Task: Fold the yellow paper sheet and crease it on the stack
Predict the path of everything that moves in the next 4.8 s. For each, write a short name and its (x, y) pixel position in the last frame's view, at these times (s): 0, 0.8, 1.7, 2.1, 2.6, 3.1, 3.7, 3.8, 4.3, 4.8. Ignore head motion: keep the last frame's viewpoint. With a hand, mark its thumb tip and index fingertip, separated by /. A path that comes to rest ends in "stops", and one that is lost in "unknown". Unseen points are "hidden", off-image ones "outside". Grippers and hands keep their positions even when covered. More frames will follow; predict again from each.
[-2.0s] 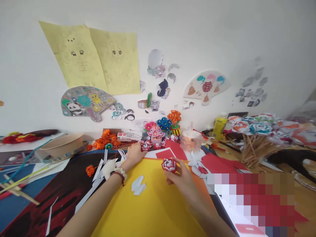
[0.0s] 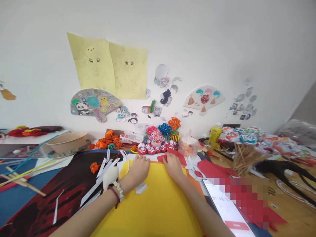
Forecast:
small folded white paper pieces: (141, 188) (141, 188) (141, 188) (141, 188) (141, 188) (141, 188) (141, 188) (141, 188) (145, 183) (145, 182)
folded white paper strip: hidden hidden hidden hidden hidden hidden hidden hidden (101, 172) (95, 166)
left hand: (146, 166)/(148, 166) (147, 167)/(148, 167) (115, 169)/(118, 171) (116, 176)/(118, 177) (118, 178)/(122, 179) (114, 175)/(116, 175) (97, 179)/(103, 177) (96, 180)/(101, 178) (101, 185)/(97, 190) (95, 167)/(93, 173)
right hand: (165, 158)/(165, 155) (167, 159)/(169, 152) (169, 157)/(168, 148) (168, 156)/(164, 150) (172, 158)/(169, 154) (173, 156)/(169, 154) (153, 171)/(145, 170) (147, 175)/(141, 172) (144, 179)/(144, 179) (144, 182)/(142, 172)

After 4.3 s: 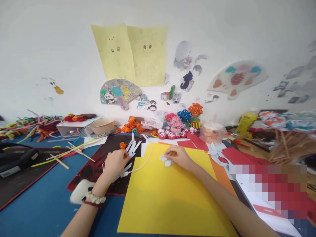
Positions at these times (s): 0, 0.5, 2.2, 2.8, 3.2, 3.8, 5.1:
small folded white paper pieces: (166, 160) (166, 159) hidden (169, 150) stops
folded white paper strip: (129, 147) (125, 142) (145, 181) (160, 155) (165, 162) (164, 168) (168, 168)
left hand: (130, 157)/(128, 161) (126, 142)/(124, 147) (158, 174)/(160, 174) (168, 156)/(165, 157) (129, 147)/(130, 150) (127, 148)/(125, 152) (161, 167)/(159, 169)
right hand: (166, 156)/(166, 157) (166, 158)/(164, 151) (149, 151)/(144, 153) (168, 163)/(166, 162) (171, 163)/(171, 167) (171, 168)/(170, 172) (173, 168)/(170, 170)

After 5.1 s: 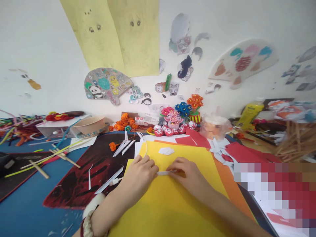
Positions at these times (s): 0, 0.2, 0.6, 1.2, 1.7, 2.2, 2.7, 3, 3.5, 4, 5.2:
folded white paper strip: (164, 173) (161, 174) (163, 169) (162, 164) (161, 170) (159, 170) (161, 170) (160, 175) (162, 171) (161, 172) (140, 166)
folded white paper strip: hidden hidden hidden (119, 149) (154, 170) (156, 172) (158, 171) (157, 175) (159, 173) (154, 165) (121, 152)
left hand: (156, 172)/(154, 175) (134, 155)/(134, 158) (116, 171)/(115, 173) (117, 166)/(116, 168) (156, 170)/(153, 170) (154, 169)/(151, 176) (156, 170)/(156, 177) (157, 172)/(153, 181) (162, 181)/(159, 181) (153, 166)/(150, 171) (109, 165)/(111, 166)
right hand: (170, 173)/(167, 175) (170, 173)/(167, 175) (171, 170)/(170, 172) (173, 168)/(167, 167) (167, 171)/(164, 171) (167, 172)/(165, 167) (166, 173)/(166, 173) (166, 172)/(167, 174) (166, 171)/(170, 177) (167, 172)/(172, 179) (148, 162)/(148, 167)

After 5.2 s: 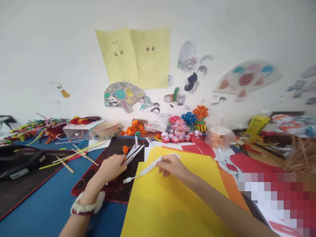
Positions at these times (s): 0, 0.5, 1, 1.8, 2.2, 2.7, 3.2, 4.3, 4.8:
yellow paper sheet: (175, 196) (175, 196) (175, 196) (175, 196) (175, 196) (175, 196) (175, 196) (173, 187) (174, 188)
folded white paper strip: (150, 167) (140, 154) (140, 154) (137, 154) (134, 152) (135, 153) (135, 152) (134, 148) (127, 141)
folded white paper strip: (132, 154) (134, 153) (134, 153) (132, 153) (131, 152) (132, 153) (132, 152) (132, 148) (125, 140)
left hand: (124, 165)/(125, 165) (128, 143)/(127, 144) (132, 134)/(128, 134) (126, 145)/(126, 148) (129, 124)/(131, 128) (144, 138)/(140, 138) (141, 129)/(138, 133) (130, 152)/(130, 144) (127, 148)/(126, 142)
right hand: (158, 164)/(158, 169) (144, 139)/(147, 137) (146, 137)/(148, 138) (141, 153)/(139, 143) (136, 152)/(133, 148) (139, 155)/(134, 150) (138, 157)/(134, 153) (185, 165)/(184, 155) (185, 163)/(182, 154)

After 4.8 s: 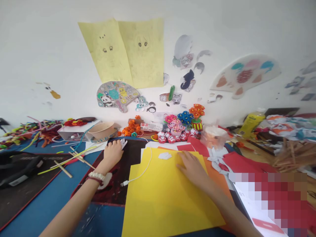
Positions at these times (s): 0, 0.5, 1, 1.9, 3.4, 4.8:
white USB cable: (148, 167) (148, 167) (148, 167) (148, 167) (136, 152) (134, 101)
yellow paper sheet: (169, 188) (169, 187) (169, 187) (171, 181) (174, 184) (174, 184)
small folded white paper pieces: (165, 156) (168, 151) (177, 155) hidden hidden hidden
folded white paper strip: (121, 143) (118, 149) stops
left hand: (123, 151)/(122, 145) (168, 159)/(168, 158) (175, 156)/(175, 162) (175, 209)/(179, 189) (128, 163)/(128, 166) (132, 82)/(132, 85)
right hand: (179, 164)/(177, 155) (174, 161)/(170, 154) (176, 151)/(173, 158) (197, 171)/(192, 161) (210, 160)/(207, 159) (130, 161)/(130, 152)

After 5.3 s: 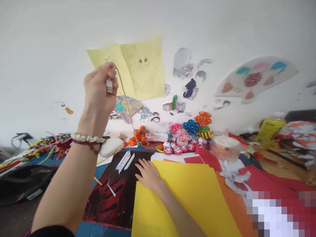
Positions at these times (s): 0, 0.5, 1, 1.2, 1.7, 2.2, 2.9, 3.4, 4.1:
white USB cable: (125, 99) (108, 126) hidden (88, 201) (89, 204) (90, 200) (90, 200) (102, 198) (102, 185)
right hand: (135, 174)/(136, 165) (118, 178)/(123, 159) (99, 221)/(84, 217) (116, 207)/(103, 205) (109, 214)/(109, 189) (125, 212)/(113, 206) (125, 211)/(114, 205) (130, 207)/(115, 210) (128, 208)/(113, 204)

